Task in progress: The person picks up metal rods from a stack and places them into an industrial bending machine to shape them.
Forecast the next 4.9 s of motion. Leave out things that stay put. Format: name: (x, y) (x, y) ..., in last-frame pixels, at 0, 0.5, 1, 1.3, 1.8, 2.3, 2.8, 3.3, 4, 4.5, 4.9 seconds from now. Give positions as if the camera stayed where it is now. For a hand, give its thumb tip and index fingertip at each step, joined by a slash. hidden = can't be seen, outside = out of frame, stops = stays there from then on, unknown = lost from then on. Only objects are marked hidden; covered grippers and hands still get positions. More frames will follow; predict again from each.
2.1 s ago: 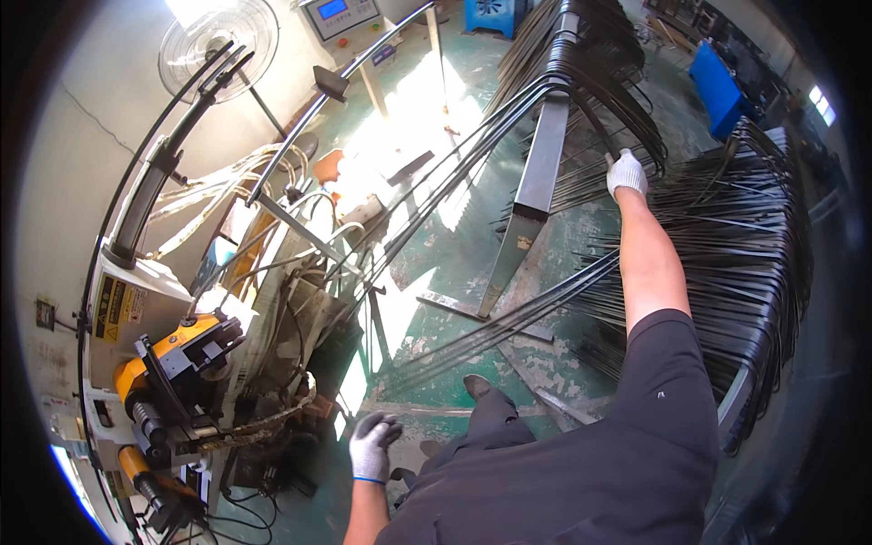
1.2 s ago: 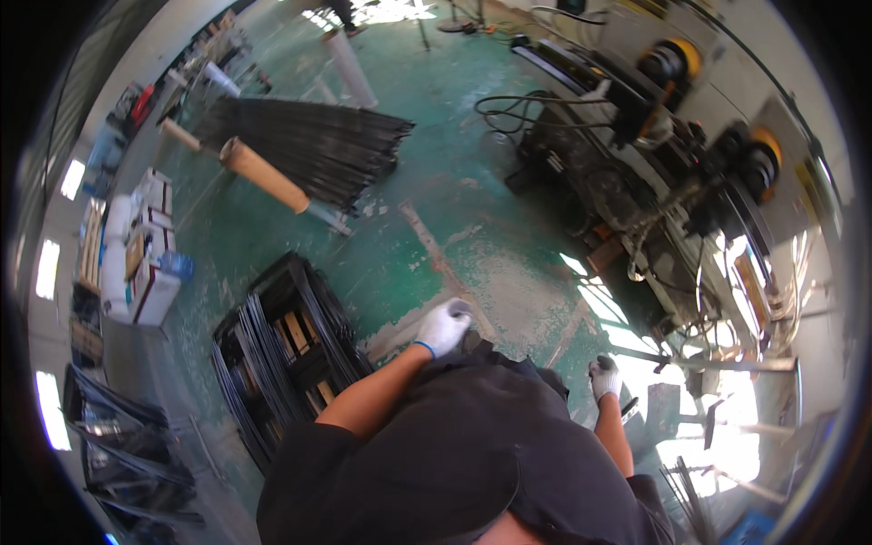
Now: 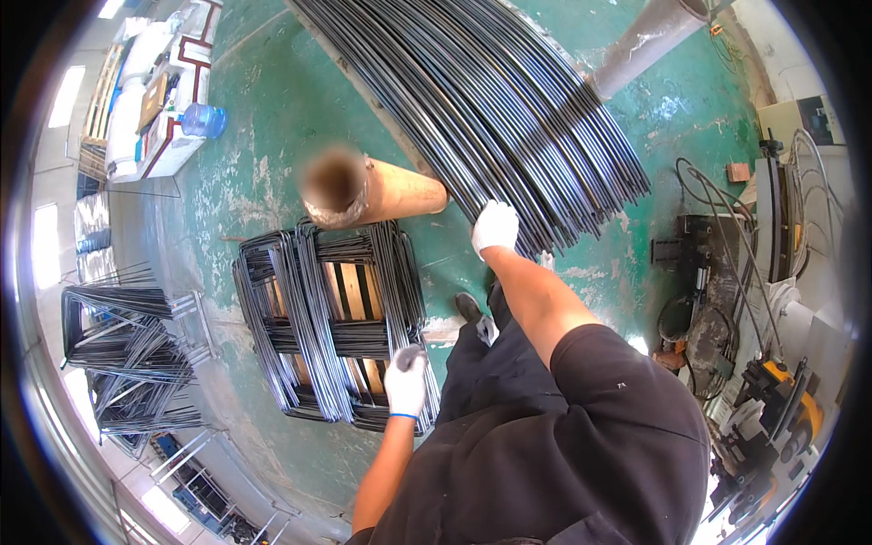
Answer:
bundle of dark metal rods: hidden hidden (389, 84) (397, 100) (469, 175) (509, 301) (672, 417) (747, 442) (770, 437) (765, 445) (766, 451)
left hand: (420, 357)/(418, 349) (423, 317)/(423, 306) (453, 321)/(452, 310) (460, 310)/(461, 299) (471, 228)/(479, 231) (512, 255)/(511, 266) (730, 356)/(733, 357) unknown
right hand: (487, 217)/(492, 212) (481, 216)/(491, 215) (483, 207)/(477, 219) (478, 208)/(494, 206) (574, 381)/(591, 388) (589, 461)/(590, 466) (637, 497)/(640, 498) (686, 492)/(687, 490) (760, 459)/(759, 455) (764, 444)/(759, 436) (752, 470)/(749, 464)

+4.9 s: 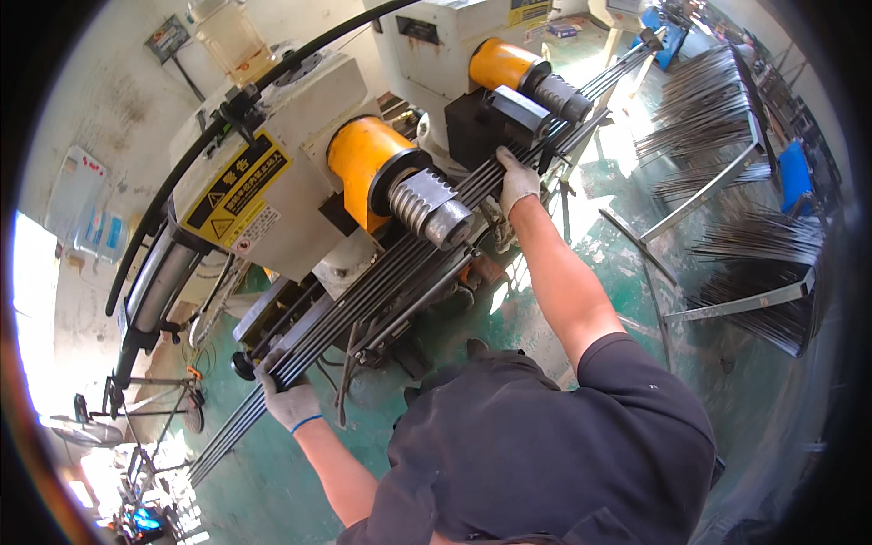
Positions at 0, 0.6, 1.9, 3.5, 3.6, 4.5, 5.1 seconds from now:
bundle of dark metal rods: (470, 191) (461, 207) (430, 252) (465, 185) (463, 185) (460, 180) (472, 179)
left hand: (261, 372)/(269, 361) (284, 364)/(291, 350) (192, 481)/(197, 470) (359, 349)/(370, 343) (358, 352)/(369, 348) (229, 386)/(240, 364) (132, 242)/(141, 236)
right hand: (502, 149)/(496, 152) (477, 171)/(473, 171) (580, 321)/(564, 326) (496, 163)/(486, 160) (491, 154)/(481, 153) (475, 148)/(469, 149) (471, 155)/(463, 154)

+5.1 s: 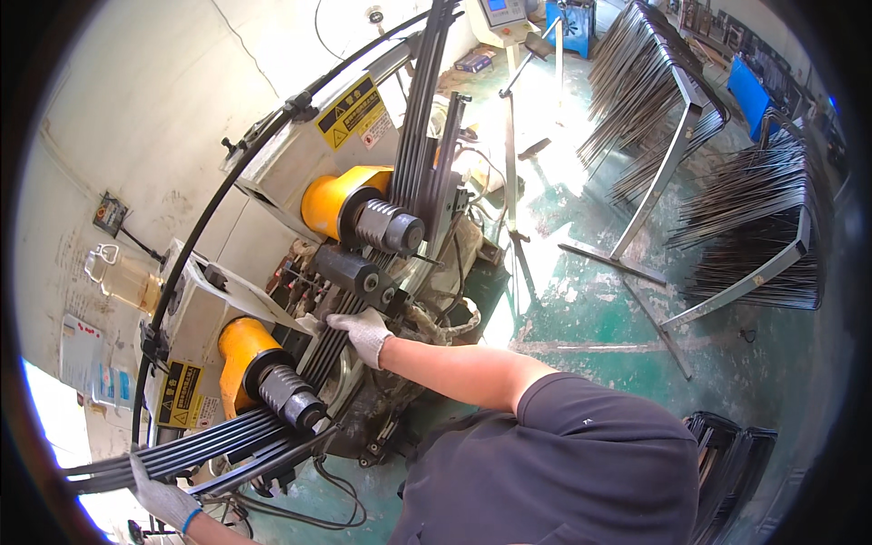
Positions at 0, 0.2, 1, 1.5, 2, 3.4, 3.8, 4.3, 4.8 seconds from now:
bundle of dark metal rods: (330, 346) (329, 347) (332, 344) (331, 345) (332, 345) (349, 335) (351, 336) (585, 245) (718, 124)
left hand: (129, 454)/(133, 445) (110, 409)/(112, 399) (80, 300)/(91, 286) (85, 305)/(82, 279) (86, 307)/(82, 281) (111, 386)/(109, 372) (111, 425)/(109, 399) (335, 504)/(310, 480) (606, 307)/(605, 299)
right hand: (330, 316)/(326, 316) (332, 317)/(330, 314) (331, 318)/(328, 314) (332, 319)/(328, 315) (332, 319)/(329, 314) (347, 333)/(344, 336) (346, 326)/(345, 327) (552, 255)/(550, 261) (705, 126)/(707, 131)

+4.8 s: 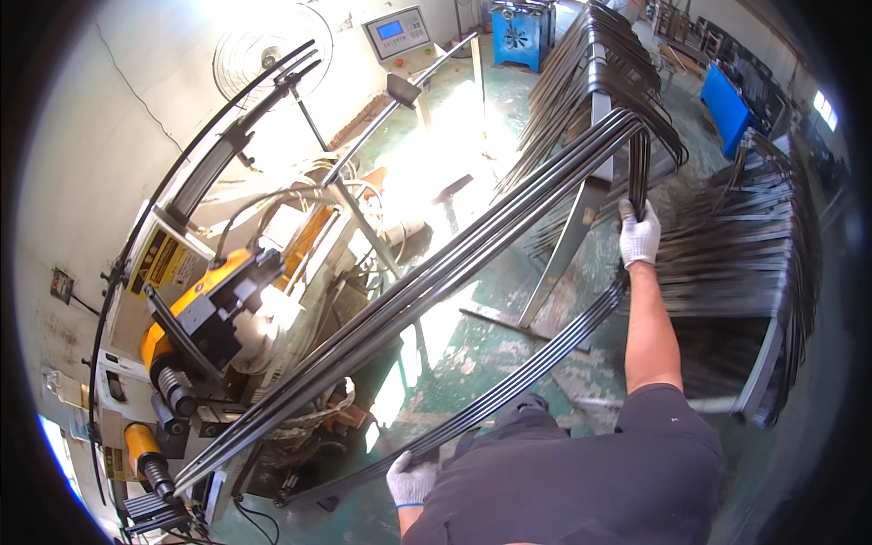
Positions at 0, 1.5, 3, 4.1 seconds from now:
left hand: (405, 457)/(408, 447) outside unknown
right hand: (621, 199)/(626, 204) (394, 535)/(384, 527) outside outside

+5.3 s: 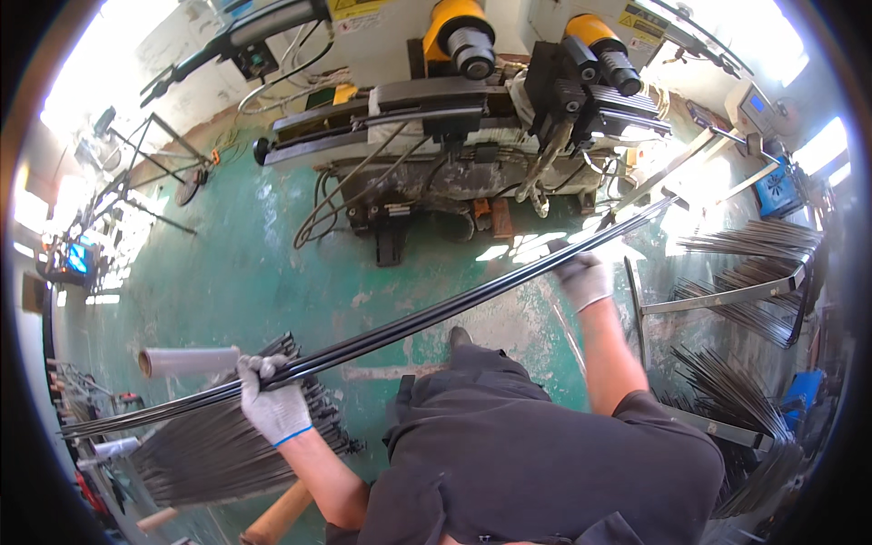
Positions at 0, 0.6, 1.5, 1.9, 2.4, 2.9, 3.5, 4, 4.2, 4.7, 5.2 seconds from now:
bundle of dark metal rods: (375, 338) (434, 147) (503, 92) (505, 92) (522, 93) (523, 98) (488, 86) (447, 95) (432, 91) (410, 83) (506, 106)
left hand: (240, 363)/(247, 359) (231, 181)/(237, 175) (259, 127)/(272, 119) (302, 114)/(317, 108) (301, 114)/(315, 111) (305, 112)/(318, 112) (263, 137)/(273, 131) (165, 191)/(177, 184) (157, 194)/(164, 191) (162, 191)/(163, 187) (154, 196)/(161, 192)
right hand: (570, 254)/(568, 240) (584, 126)/(578, 130) (547, 82)/(544, 90) (534, 89)/(533, 92) (518, 81)/(516, 98) (524, 91)/(519, 109) (558, 87)/(546, 93) (564, 185)/(555, 193) (534, 258)/(526, 261) (500, 246)/(492, 249) (483, 263)/(478, 271)

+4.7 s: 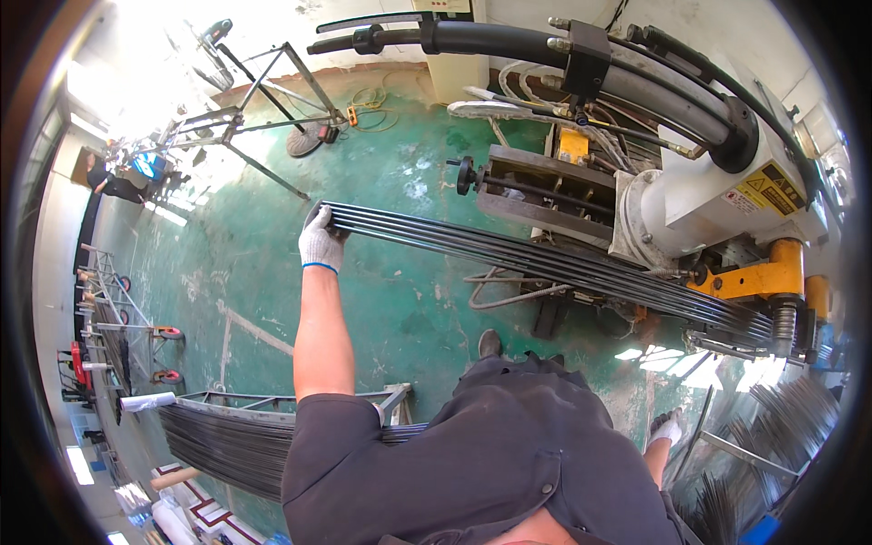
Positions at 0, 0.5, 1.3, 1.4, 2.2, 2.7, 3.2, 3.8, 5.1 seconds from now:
bundle of dark metal rods: (743, 322) (753, 327) (782, 331) (782, 331) (782, 331) (786, 331) (800, 348) (801, 349) (812, 362)
left hand: (326, 209)/(326, 200) (309, 211)/(321, 204) (513, 291)/(517, 289) (556, 309)/(558, 309) (596, 318)/(600, 323) (636, 285)/(635, 271) (752, 208)/(731, 190) unknown
right hand: (677, 412)/(671, 413) (660, 421)/(653, 424) (689, 383)/(686, 390) (693, 375)/(688, 383) (709, 396)/(702, 400) (785, 318)/(782, 309) stops

